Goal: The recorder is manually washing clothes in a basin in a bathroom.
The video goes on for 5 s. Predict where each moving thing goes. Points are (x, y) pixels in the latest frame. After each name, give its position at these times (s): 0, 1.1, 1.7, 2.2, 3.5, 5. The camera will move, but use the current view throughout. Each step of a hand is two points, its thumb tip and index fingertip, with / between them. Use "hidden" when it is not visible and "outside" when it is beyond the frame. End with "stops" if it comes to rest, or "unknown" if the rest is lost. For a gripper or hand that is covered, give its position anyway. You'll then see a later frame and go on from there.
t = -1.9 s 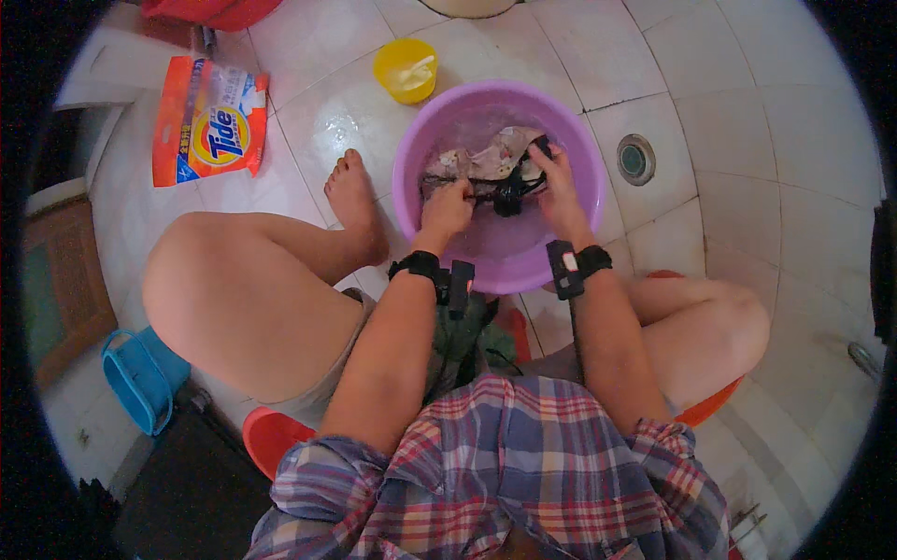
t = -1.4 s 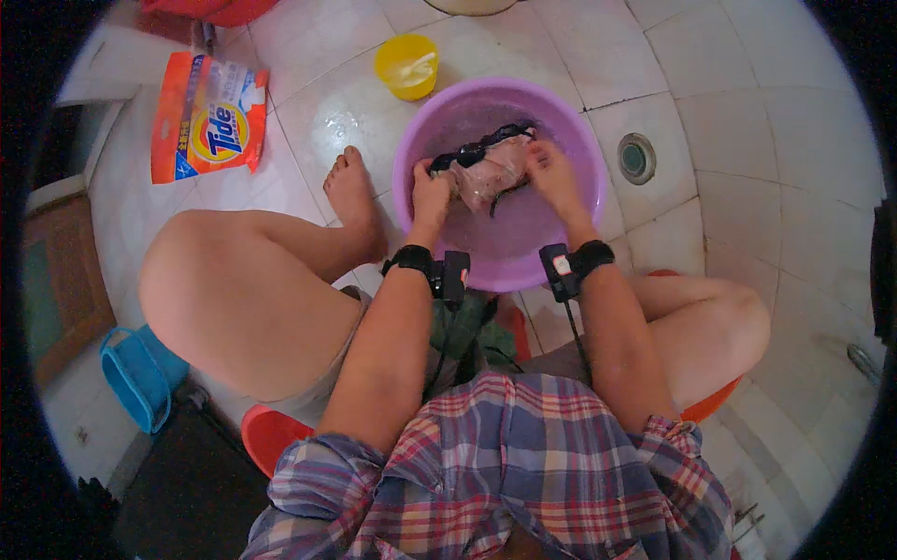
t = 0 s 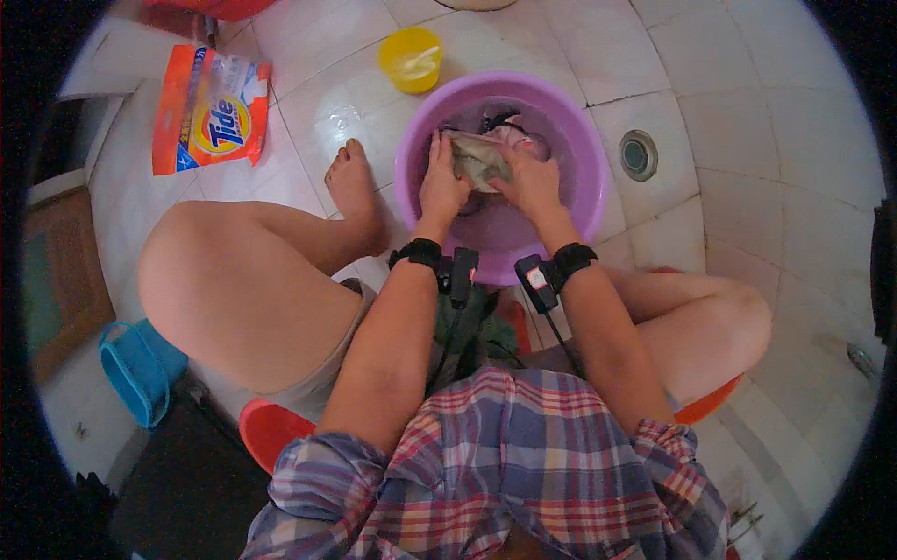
beige and pink garment with black trim: (486, 157) (524, 141) (543, 196) (495, 192) (496, 171) (518, 153)
left hand: (462, 175)/(449, 132) (496, 147)/(500, 103) (505, 209)/(513, 147) (482, 198)/(458, 182) (461, 145)/(484, 141) (459, 115)/(492, 116)
right hand: (501, 183)/(507, 149) (538, 173)/(555, 140) (562, 237)/(583, 183) (531, 201)/(550, 185) (540, 144)/(515, 140) (595, 144)/(582, 134)

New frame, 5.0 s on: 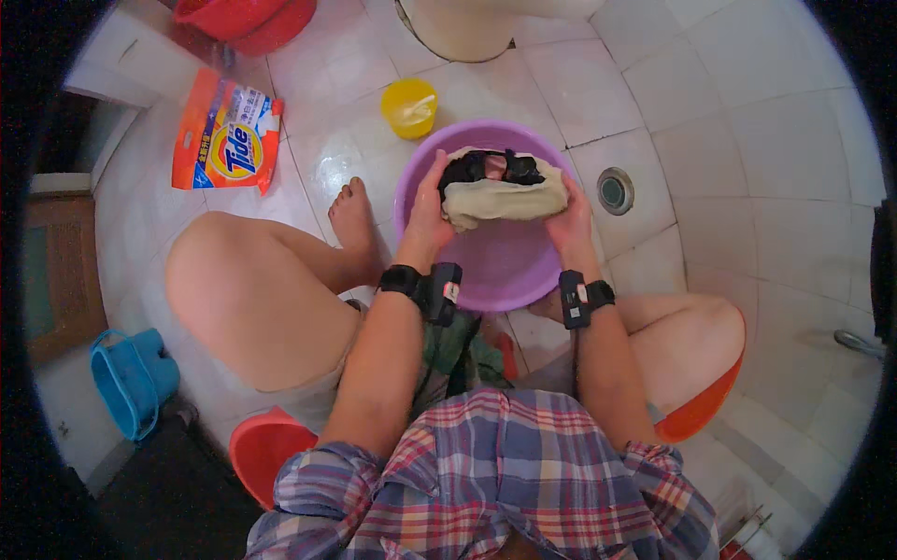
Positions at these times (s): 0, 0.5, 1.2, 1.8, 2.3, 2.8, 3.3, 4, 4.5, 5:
beige and pink garment with black trim: (502, 189) (493, 211) (474, 236) (499, 210) (517, 117) (414, 135) (431, 150) (452, 169) (489, 202) (495, 197)
left hand: (450, 154)/(478, 155) (478, 165)/(501, 177) (492, 247)/(486, 200) (473, 246)/(481, 189) (531, 181)/(540, 173) (505, 164)/(507, 168) (474, 227)/(475, 213) (500, 196)/(494, 202) (522, 264)/(508, 256) (501, 224)/(490, 214)
right hand: (571, 177)/(559, 169) (516, 203)/(512, 196) (492, 244)/(498, 194) (506, 224)/(504, 184) (584, 102)/(588, 78) (513, 186)/(510, 140) (485, 207)/(477, 185) (524, 205)/(510, 155) (520, 222)/(502, 192) (515, 219)/(521, 211)

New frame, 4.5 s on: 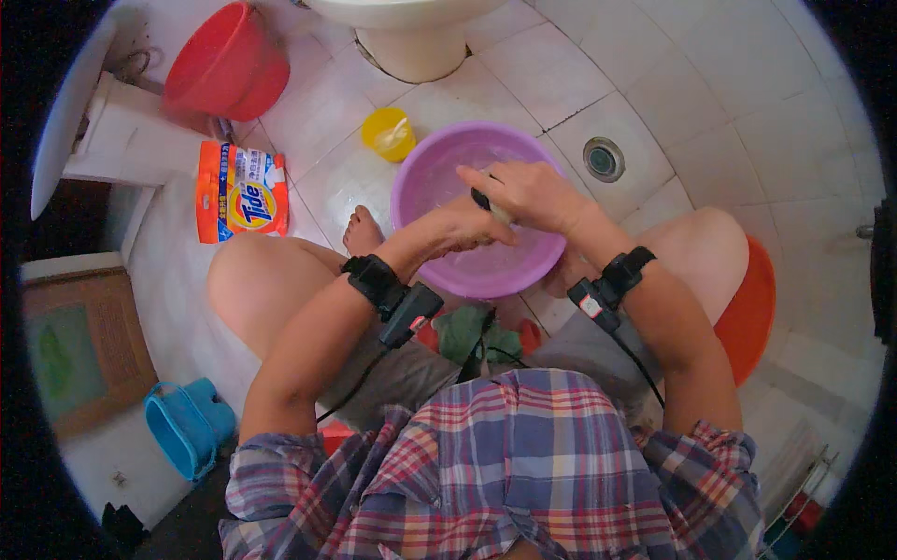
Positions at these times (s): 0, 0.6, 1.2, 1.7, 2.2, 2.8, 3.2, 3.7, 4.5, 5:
beige and pink garment with black trim: (491, 203) (495, 198) (518, 173) (792, 269) hidden hidden hidden hidden (728, 280) (728, 280)
left hand: (510, 237)/(496, 234) (488, 210)/(479, 205) (502, 190)/(499, 158) (449, 139)/(436, 132) (379, 36)/(376, 47) (227, 66)/(230, 67) (232, 61)/(237, 59) (362, 35)/(366, 36) (452, 71)/(449, 66) (454, 73)/(455, 71)
right hand: (497, 200)/(472, 177) (501, 203)/(505, 195) (523, 201)/(527, 184) (797, 287)/(821, 230) (513, 138)/(508, 103) (424, 147)/(424, 128) (408, 144)/(407, 142) (766, 30)/(767, 16) unknown

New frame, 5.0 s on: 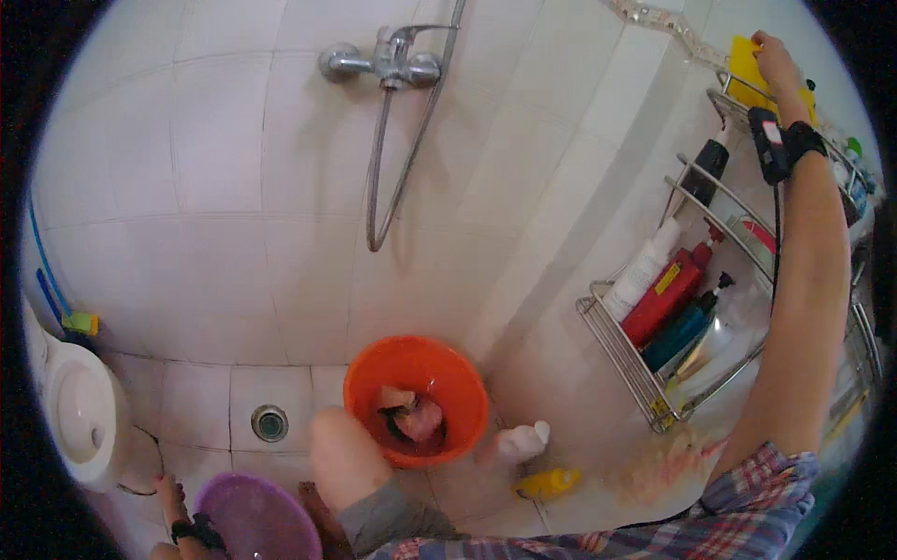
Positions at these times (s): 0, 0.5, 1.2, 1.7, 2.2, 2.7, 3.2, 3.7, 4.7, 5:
purple plastic basin: (256, 524) (256, 524) (319, 528) (338, 531) (310, 505) (235, 414) (200, 290) (141, 78) (196, 430) (311, 354)
small yellow plastic container: (751, 70) hidden hidden hidden hidden hidden hidden hidden (777, 85) (777, 85)
left hand: (167, 474)/(166, 471) (169, 451)/(165, 450) outside outside outside (100, 466)/(104, 484) (63, 359)/(90, 380) (53, 210)/(86, 209) unknown
right hand: (760, 53)/(756, 37) (554, 132)/(552, 104) (274, 465)/(271, 442) (302, 465)/(303, 458) (265, 402)/(273, 394) (172, 247)/(193, 252) (142, 146)/(171, 145) unknown

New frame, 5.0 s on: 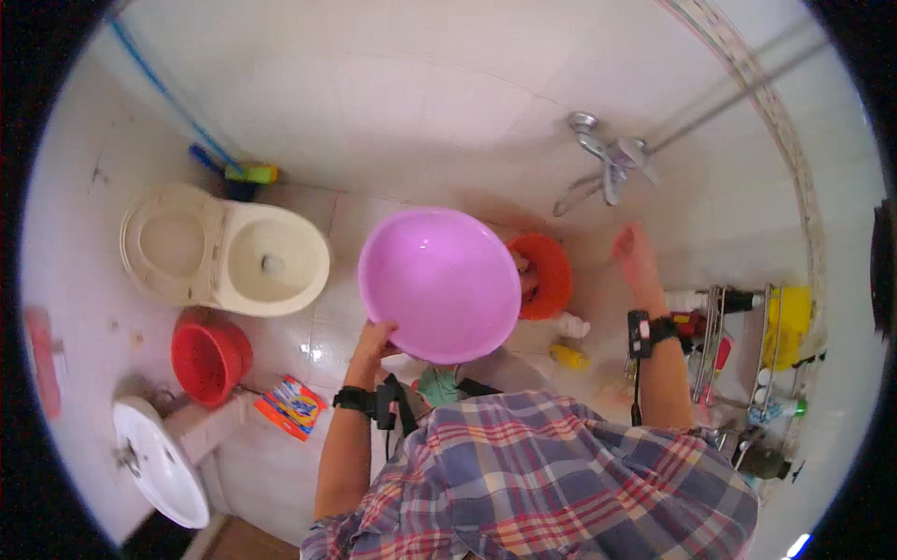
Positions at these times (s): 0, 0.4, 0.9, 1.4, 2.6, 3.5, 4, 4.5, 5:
beige and pink garment with black trim: (520, 263) (520, 263) (520, 263) (520, 263) (520, 263) (520, 263) (522, 261) (591, 261) (619, 257)
pink garment: (528, 283) (528, 283) (528, 283) (528, 283) (528, 283) (528, 283) (534, 279) (583, 273) (624, 246)
purple plastic basin: (440, 284) (533, 265) (544, 276) (532, 256) (494, 278) (437, 261) (420, 261) (460, 254) (535, 278)
left hand: (399, 321)/(398, 316) (485, 278)/(483, 277) (497, 278)/(497, 285) (485, 253)/(467, 247) (579, 234)/(593, 211) (418, 285)/(416, 282) (424, 283)/(409, 278) (440, 275)/(431, 275) (491, 283)/(489, 285)
right hand: (635, 228)/(625, 227) (656, 172)/(642, 182) (598, 324)/(596, 329) (549, 318)/(545, 317) (511, 346)/(509, 344) (519, 279)/(523, 277) (512, 267)/(519, 264) (554, 275)/(559, 269) (552, 289)/(557, 279)

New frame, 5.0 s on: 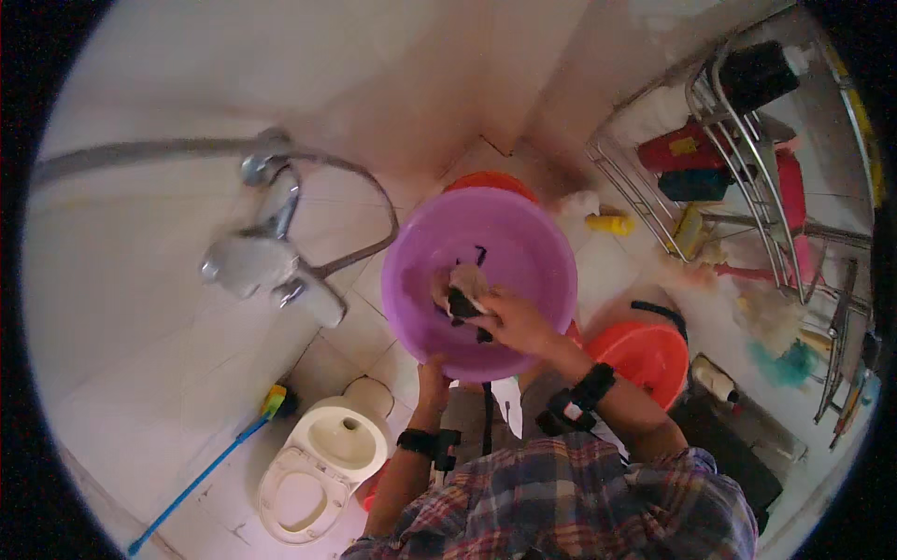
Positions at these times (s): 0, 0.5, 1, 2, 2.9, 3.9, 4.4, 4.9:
beige and pink garment with black trim: (465, 291) outside outside outside outside hidden hidden hidden
pink garment: (446, 291) (217, 533) (217, 533) (217, 533) (217, 533) hidden hidden hidden
purple plastic basin: (479, 283) (437, 330) (354, 299) (304, 525) (279, 525) stops
orange Tide detergent bag: hidden hidden (305, 345) (305, 345) (305, 345) (460, 276) (510, 257) (621, 235)
left hand: (442, 355)/(446, 349) (403, 401)/(408, 391) (399, 403)/(401, 390) outside (764, 133)/(747, 151) outside (619, 21)/(610, 30) (859, 183)/(854, 175)
right hand: (483, 322)/(478, 304) (465, 338)/(444, 315) (348, 230)/(350, 223) (165, 412)/(187, 417) (187, 387)/(232, 394) (416, 279)/(418, 281) (437, 262)/(434, 265) (536, 279)/(513, 285)

